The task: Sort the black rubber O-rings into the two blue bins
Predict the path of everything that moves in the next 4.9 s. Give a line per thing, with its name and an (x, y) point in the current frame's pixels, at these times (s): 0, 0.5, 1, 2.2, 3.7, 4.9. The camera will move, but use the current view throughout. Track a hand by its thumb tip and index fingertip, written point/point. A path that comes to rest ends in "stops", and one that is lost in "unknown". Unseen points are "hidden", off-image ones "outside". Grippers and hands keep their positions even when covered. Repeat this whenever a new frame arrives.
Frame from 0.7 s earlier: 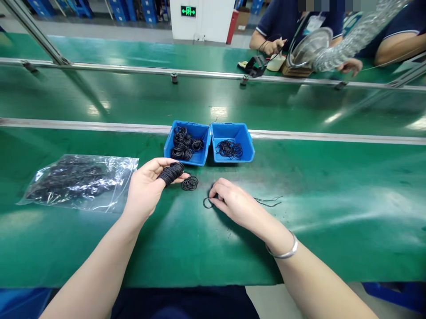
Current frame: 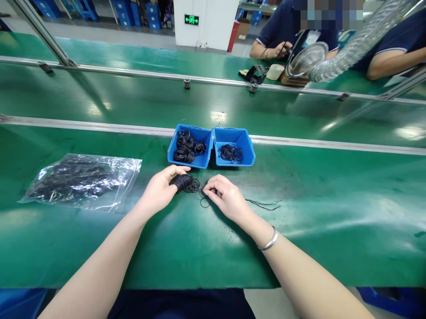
large bunch of black O-rings: (181, 182) (190, 193) (194, 196) (195, 198) (187, 189) (195, 198)
small bunch of black O-rings: hidden hidden hidden hidden (225, 179) (229, 189)
left hand: (186, 180)/(187, 178) (189, 193)/(197, 188) (195, 197)/(205, 188) (194, 195)/(205, 191) (195, 185)/(200, 180) (196, 194)/(207, 191)
right hand: (206, 191)/(205, 194) (205, 194)/(202, 195) (208, 196)/(208, 199) (208, 205)/(208, 200) (231, 183)/(224, 182) (208, 200)/(208, 199)

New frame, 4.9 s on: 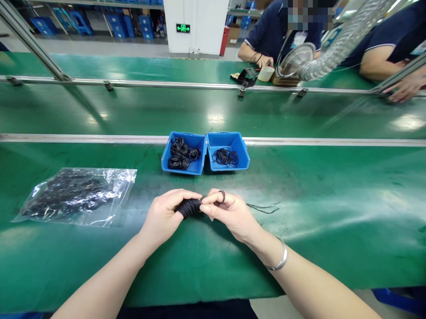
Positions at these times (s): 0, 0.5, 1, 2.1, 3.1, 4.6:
small bunch of black O-rings: (222, 196) (221, 194) (218, 187) (220, 197) (218, 188) (221, 195)
left hand: (191, 202)/(201, 199) (191, 205)/(201, 200) (192, 196)/(192, 193) (191, 205)/(200, 201) (189, 195)/(193, 189) (186, 199)/(197, 199)
right hand: (201, 209)/(202, 207) (207, 202)/(210, 209) (218, 188)/(213, 192) (200, 212)/(202, 208) (217, 186)/(212, 190) (208, 199)/(201, 209)

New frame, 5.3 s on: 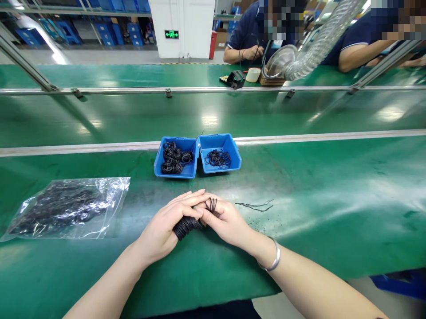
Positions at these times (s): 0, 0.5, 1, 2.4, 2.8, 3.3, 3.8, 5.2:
large bunch of black O-rings: (186, 226) (186, 227) hidden (189, 234) (178, 211) (182, 213) (177, 207) (180, 223)
small bunch of black O-rings: (212, 205) (211, 205) (211, 207) (209, 209) (217, 196) (215, 199) (218, 187) (210, 206)
right hand: (198, 209)/(201, 223) (197, 210)/(202, 222) (197, 212)/(197, 223) (195, 211)/(193, 221) (201, 199)/(197, 209) (196, 210)/(202, 217) (213, 188)/(210, 191) (198, 214)/(198, 228)

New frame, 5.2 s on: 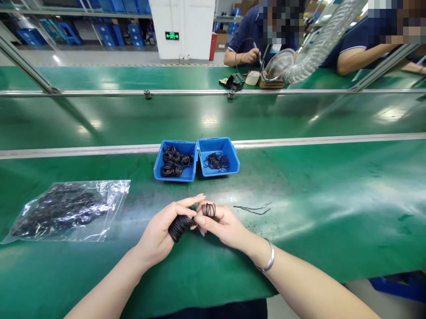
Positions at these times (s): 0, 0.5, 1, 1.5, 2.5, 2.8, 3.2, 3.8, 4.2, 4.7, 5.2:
large bunch of black O-rings: (179, 227) (181, 231) (181, 230) (182, 233) (183, 233) (184, 235) (185, 238) (185, 238) (183, 240) (183, 242) (175, 230)
left hand: (186, 220)/(195, 217) (188, 224)/(199, 221) (189, 223)/(199, 220) (188, 225)/(199, 220) (188, 225)/(200, 219) (190, 225)/(201, 220) (189, 229)/(203, 224) (190, 229)/(202, 225) (190, 231)/(202, 229) (188, 232)/(202, 232) (181, 220)/(192, 219)
right hand: (196, 218)/(196, 231) (197, 220)/(195, 232) (198, 220)/(195, 231) (198, 221)/(194, 234) (199, 221)/(194, 232) (197, 222)/(194, 233) (198, 225)/(199, 237) (197, 227)/(197, 238) (198, 229)/(198, 242) (198, 232)/(195, 244) (199, 223)/(196, 236)

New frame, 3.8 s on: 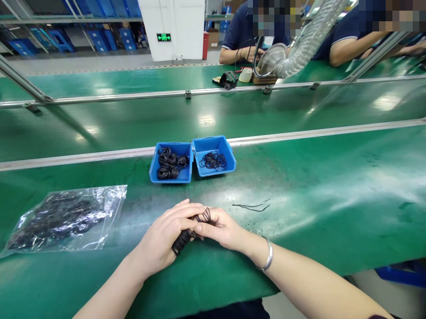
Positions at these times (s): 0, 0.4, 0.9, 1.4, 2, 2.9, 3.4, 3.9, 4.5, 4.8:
large bunch of black O-rings: (182, 241) (181, 243) (180, 245) (171, 234) (174, 235) (178, 238) stops
left hand: (188, 231)/(200, 226) (188, 233)/(199, 231) (186, 234)/(200, 234) (178, 223)/(188, 221) (181, 225)/(190, 223) (183, 228)/(194, 228) (183, 231)/(195, 232) (181, 230)/(194, 228) stops
right hand: (194, 228)/(195, 240) (195, 231)/(196, 244) (195, 234)/(194, 246) (196, 224)/(194, 237) (199, 217)/(191, 231) (198, 218)/(199, 232) (196, 221)/(200, 238) (200, 217)/(195, 233) (198, 222)/(193, 235) (197, 222)/(196, 237)

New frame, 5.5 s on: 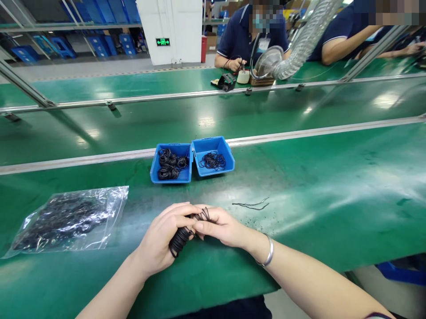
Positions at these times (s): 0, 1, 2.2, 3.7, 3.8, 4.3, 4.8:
large bunch of black O-rings: (179, 240) (175, 231) (178, 218) (176, 216) (176, 216) (178, 219) (173, 215)
small bunch of black O-rings: (203, 214) (200, 218) (207, 203) (209, 194) (208, 197) (206, 202) (214, 187)
left hand: (186, 231)/(197, 226) (184, 224)/(189, 220) (182, 212)/(190, 208) (183, 211)/(188, 205) (182, 211)/(188, 204) (184, 213)/(189, 207) (183, 208)/(187, 201)
right hand: (196, 226)/(191, 240) (194, 228)/(190, 243) (192, 213)/(190, 216) (201, 195)/(194, 206) (198, 199)/(195, 211) (191, 215)/(192, 219) (207, 188)/(205, 192)

